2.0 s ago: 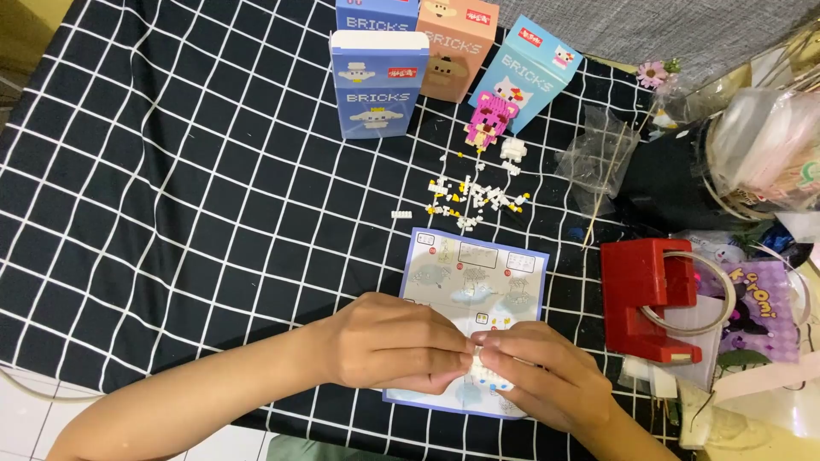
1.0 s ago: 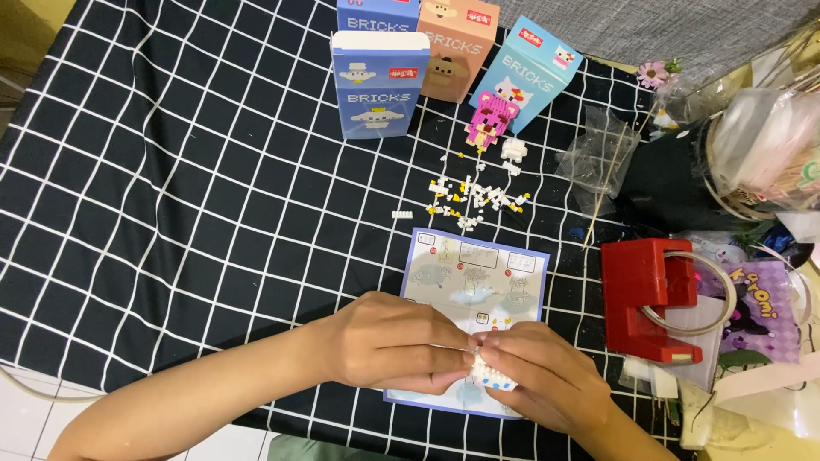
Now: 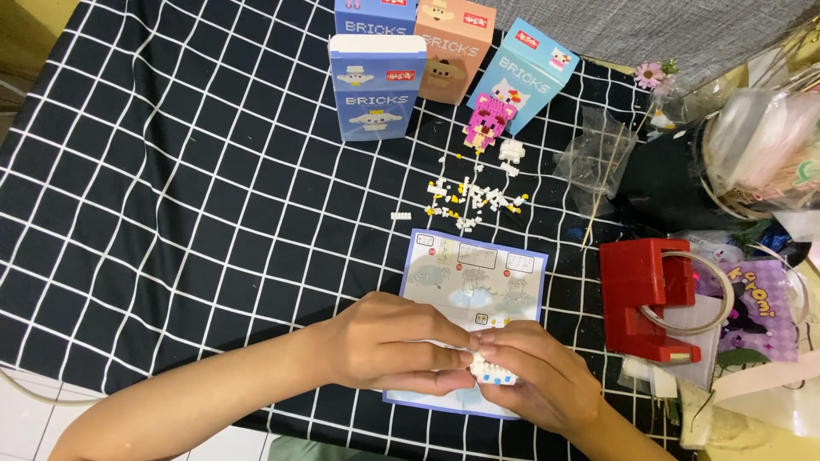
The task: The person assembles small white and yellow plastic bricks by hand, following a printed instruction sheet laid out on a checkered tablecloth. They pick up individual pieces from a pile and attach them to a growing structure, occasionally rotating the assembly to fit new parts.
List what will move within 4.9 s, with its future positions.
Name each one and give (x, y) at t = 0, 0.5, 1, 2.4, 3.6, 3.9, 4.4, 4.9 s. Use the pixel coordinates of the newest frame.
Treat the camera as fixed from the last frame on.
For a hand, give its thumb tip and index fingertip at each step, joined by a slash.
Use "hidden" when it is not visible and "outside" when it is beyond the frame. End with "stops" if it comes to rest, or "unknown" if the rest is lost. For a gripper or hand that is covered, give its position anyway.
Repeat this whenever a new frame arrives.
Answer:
white brick figure with blue eyes: (489, 369) (500, 362) (498, 370) (480, 335) (463, 337) (462, 339) (459, 330) (462, 332)
left hand: (469, 383)/(463, 362) (470, 371)/(476, 350) (473, 377)/(485, 358) (474, 355)/(479, 326) (474, 361)/(476, 325) (476, 363)/(473, 327) (477, 348)/(478, 316) (480, 349)/(485, 314)
right hand: (475, 379)/(484, 348) (484, 369)/(492, 338) (477, 376)/(493, 352) (486, 348)/(494, 339) (481, 357)/(485, 320) (481, 356)/(482, 324) (481, 351)/(478, 320) (485, 348)/(486, 323)

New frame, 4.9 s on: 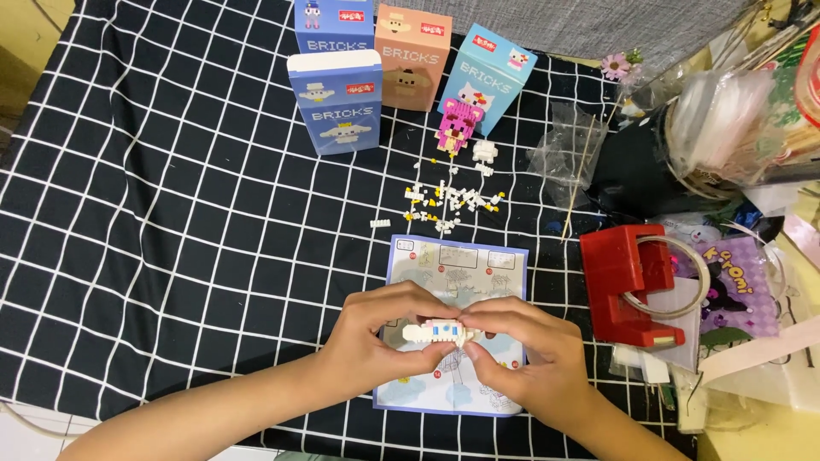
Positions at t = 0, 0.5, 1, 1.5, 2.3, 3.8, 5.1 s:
white brick figure with blue eyes: (438, 333) (436, 330) (435, 328) (448, 353) (440, 333) (446, 335) (449, 331)
left hand: (456, 348)/(458, 313) (456, 349)/(456, 318) (453, 344)/(454, 316) (454, 367)/(460, 340) (450, 342)/(456, 316) (448, 354)/(453, 328) (443, 287)/(447, 278)
right hand: (463, 347)/(461, 323) (458, 347)/(460, 321) (456, 346)/(458, 321) (459, 370)/(475, 344) (458, 353)/(462, 335) (490, 305)/(485, 291) (471, 297)/(466, 299)

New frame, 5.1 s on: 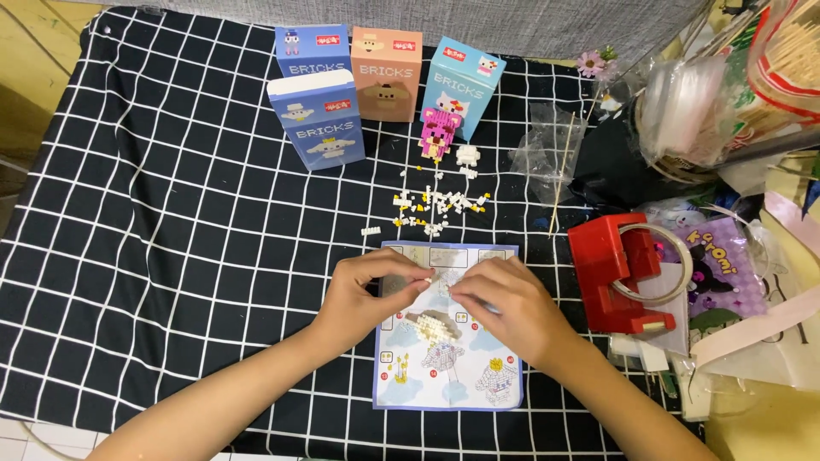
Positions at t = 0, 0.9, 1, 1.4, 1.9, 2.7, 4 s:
small white brick piece: (429, 280) (428, 291) (428, 291) (433, 293) (440, 307) (424, 278) (440, 305)
left hand: (428, 286)/(431, 277) (431, 299)/(431, 289) (430, 299)/(431, 289) (433, 302)/(437, 276) (438, 318)/(440, 293) (423, 287)/(431, 263) (436, 313)/(441, 303)
right hand: (458, 295)/(453, 297) (458, 307)/(454, 309) (462, 308)/(457, 310) (457, 307)/(451, 295) (449, 309)/(447, 302) (459, 283)/(448, 282) (448, 314)/(445, 303)

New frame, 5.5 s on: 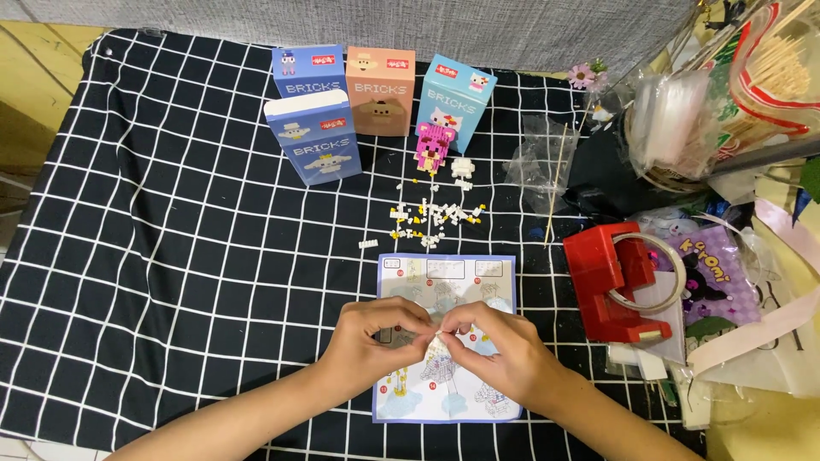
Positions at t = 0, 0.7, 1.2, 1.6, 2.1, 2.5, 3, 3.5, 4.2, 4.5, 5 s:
white brick figure with blue eyes: (434, 346) (434, 346) (434, 346) (429, 344) (438, 333) (432, 320) (415, 305) (427, 307) (410, 302) (405, 299) (419, 299)
small white brick piece: (438, 333) (440, 323) (447, 329) (486, 306) (487, 299) (486, 299) (453, 325) (458, 303) (460, 319) (455, 313) (446, 303)
left hand: (432, 344)/(438, 334) (432, 333)/(430, 327) (435, 337)/(436, 324) (428, 367)/(439, 334) (436, 358)/(445, 318) (432, 343)/(437, 301) (429, 329)/(410, 295) (424, 313)/(413, 302) (420, 313)/(407, 295) (424, 318)/(421, 258) (426, 317)/(435, 265)
right hand: (444, 346)/(445, 330) (440, 341)/(440, 318) (447, 341)/(441, 324) (480, 316)/(475, 310) (489, 312)/(482, 284) (491, 308)/(479, 298) (462, 337)/(446, 318) (469, 306)/(448, 292) (465, 320)/(453, 319) (447, 345)/(436, 326) (456, 317)/(450, 301)

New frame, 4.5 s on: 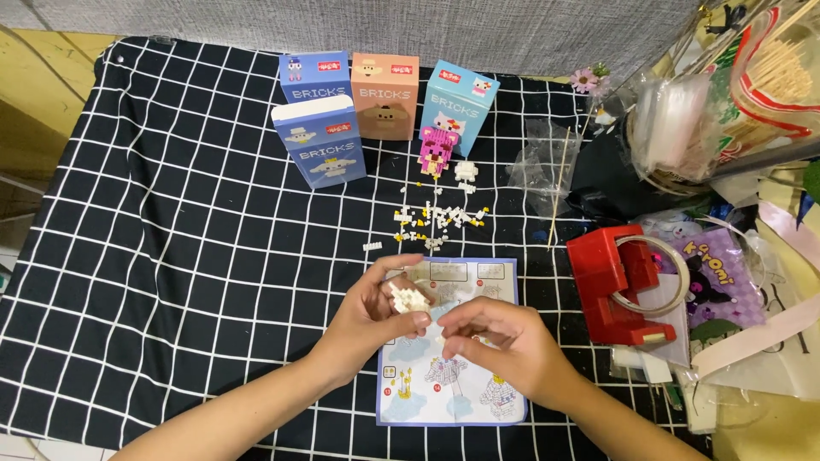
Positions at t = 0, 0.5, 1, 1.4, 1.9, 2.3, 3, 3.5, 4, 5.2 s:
white brick figure with blue eyes: (409, 301) (423, 300) (424, 308) (423, 307) (424, 309) (426, 313) (426, 315) (429, 320) stops
left hand: (428, 320)/(424, 260) (430, 318)/(439, 267) (435, 326)/(435, 294) (436, 326)/(436, 297) (434, 329)/(436, 298) (435, 332)/(441, 301) (435, 332)/(444, 303) (437, 332)/(451, 313) stops
right hand: (450, 346)/(440, 327) (460, 318)/(454, 302) (458, 318)/(451, 306) (457, 317)/(451, 305) (455, 316)/(454, 305) (460, 315)/(461, 309) (453, 324)/(459, 320) (454, 336)/(456, 330) (451, 337)/(457, 332) (456, 343)/(457, 332)

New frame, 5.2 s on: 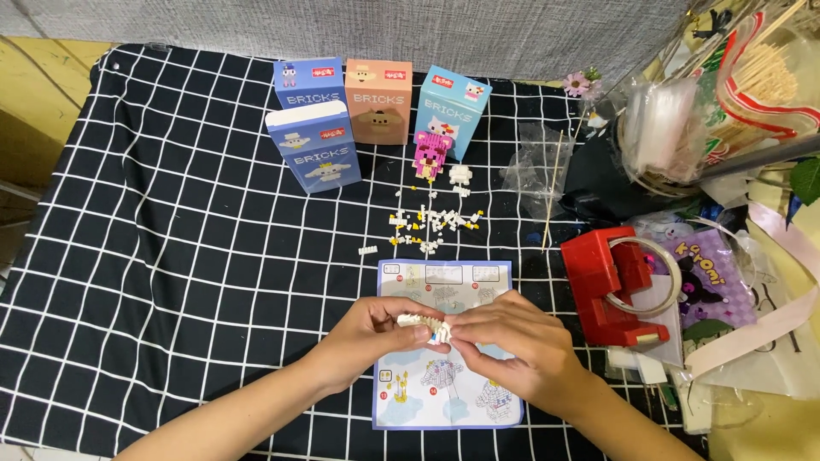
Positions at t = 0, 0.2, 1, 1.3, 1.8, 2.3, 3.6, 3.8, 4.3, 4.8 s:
left hand: (431, 336)/(446, 321) (430, 336)/(446, 319) (430, 347)/(445, 325) (430, 344)/(448, 324) (430, 342)/(447, 326) (437, 349)/(450, 327) (432, 360)/(433, 314) (433, 355)/(434, 310) (434, 356)/(439, 313) (436, 361)/(441, 318)

